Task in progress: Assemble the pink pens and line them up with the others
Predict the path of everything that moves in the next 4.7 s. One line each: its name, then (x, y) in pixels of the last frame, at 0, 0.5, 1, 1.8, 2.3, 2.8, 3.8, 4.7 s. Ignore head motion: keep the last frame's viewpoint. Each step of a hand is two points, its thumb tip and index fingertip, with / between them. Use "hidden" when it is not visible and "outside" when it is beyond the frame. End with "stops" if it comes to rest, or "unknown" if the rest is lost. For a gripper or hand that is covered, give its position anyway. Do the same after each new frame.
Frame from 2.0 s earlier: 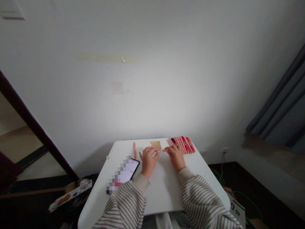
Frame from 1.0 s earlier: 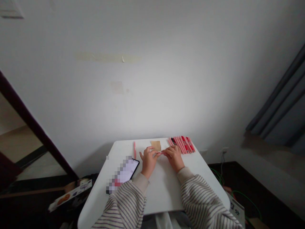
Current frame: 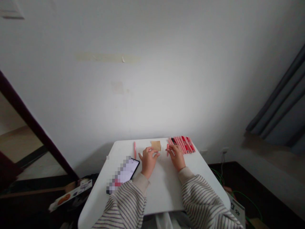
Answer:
pink pen barrel: (155, 151) (155, 151) (154, 152) (153, 152) (152, 151) (148, 150) stops
left hand: (158, 154)/(158, 153) (158, 155)/(157, 153) (160, 158)/(158, 156) (159, 158)/(158, 158) (156, 154)/(156, 154) (154, 155)/(155, 155) (152, 154)/(152, 154) (151, 152)/(153, 152)
right hand: (168, 149)/(168, 146) (167, 150)/(166, 148) (165, 153)/(164, 153) (166, 154)/(163, 152) (168, 151)/(165, 148) stops

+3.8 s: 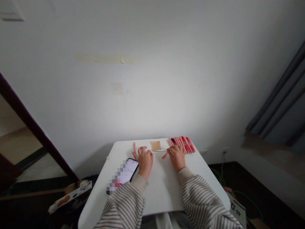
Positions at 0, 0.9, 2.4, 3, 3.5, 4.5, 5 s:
pink pen barrel: (146, 151) (148, 150) (148, 150) (148, 152) (149, 151) (150, 151) (154, 153)

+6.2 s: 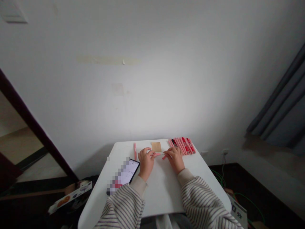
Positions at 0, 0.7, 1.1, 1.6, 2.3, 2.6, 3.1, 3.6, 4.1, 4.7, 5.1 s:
pink pen tip section: (164, 157) (164, 157) (164, 157) (164, 153) (166, 150) (165, 152) stops

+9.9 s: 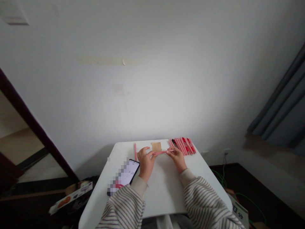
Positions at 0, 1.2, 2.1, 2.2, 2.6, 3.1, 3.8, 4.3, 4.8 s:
pink pen barrel: (161, 152) (174, 154) (174, 154) (174, 154) (170, 154) (172, 152) stops
pink pen tip section: (169, 151) (168, 157) (167, 159) (167, 159) (164, 158) (165, 156) stops
brown sticky note pad: (156, 147) (156, 147) (156, 147) (156, 147) (156, 147) (156, 150) (159, 154) stops
left hand: (156, 155)/(155, 153) (161, 164)/(161, 158) (161, 165)/(161, 158) (162, 164)/(160, 157) (160, 161)/(157, 153) (160, 160)/(158, 155) (159, 160)/(160, 158) stops
right hand: (167, 152)/(168, 151) (185, 146)/(181, 152) (183, 146)/(181, 150) (184, 146)/(180, 149) (180, 146)/(177, 145) unknown

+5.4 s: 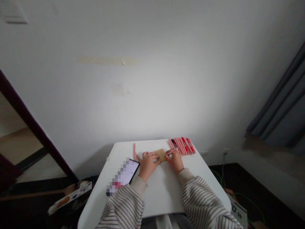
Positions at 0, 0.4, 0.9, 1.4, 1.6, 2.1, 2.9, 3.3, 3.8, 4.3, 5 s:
pink pen barrel: (173, 151) (172, 151) (172, 151) (172, 151) (173, 150) (174, 150) (174, 152) (175, 153) (175, 152) (168, 148) (159, 153)
brown sticky note pad: (160, 155) (160, 155) (160, 156) (160, 156) (160, 155) (156, 150) stops
left hand: (160, 162)/(158, 158) (160, 162)/(159, 158) (160, 162)/(159, 158) (160, 162)/(158, 158) (160, 162)/(159, 158) (153, 155)/(155, 153) (152, 155)/(154, 152) (157, 158)/(158, 155) (158, 158)/(159, 156) (156, 155)/(156, 152) (154, 153)/(155, 152)
right hand: (166, 154)/(166, 154) (167, 154)/(166, 154) (165, 154)/(165, 155) (166, 154)/(166, 154) (166, 152)/(166, 153) (168, 150)/(166, 151) (175, 147)/(172, 146) (186, 145)/(176, 155) (183, 144)/(175, 152) (168, 149)/(166, 148) (165, 156)/(163, 152)

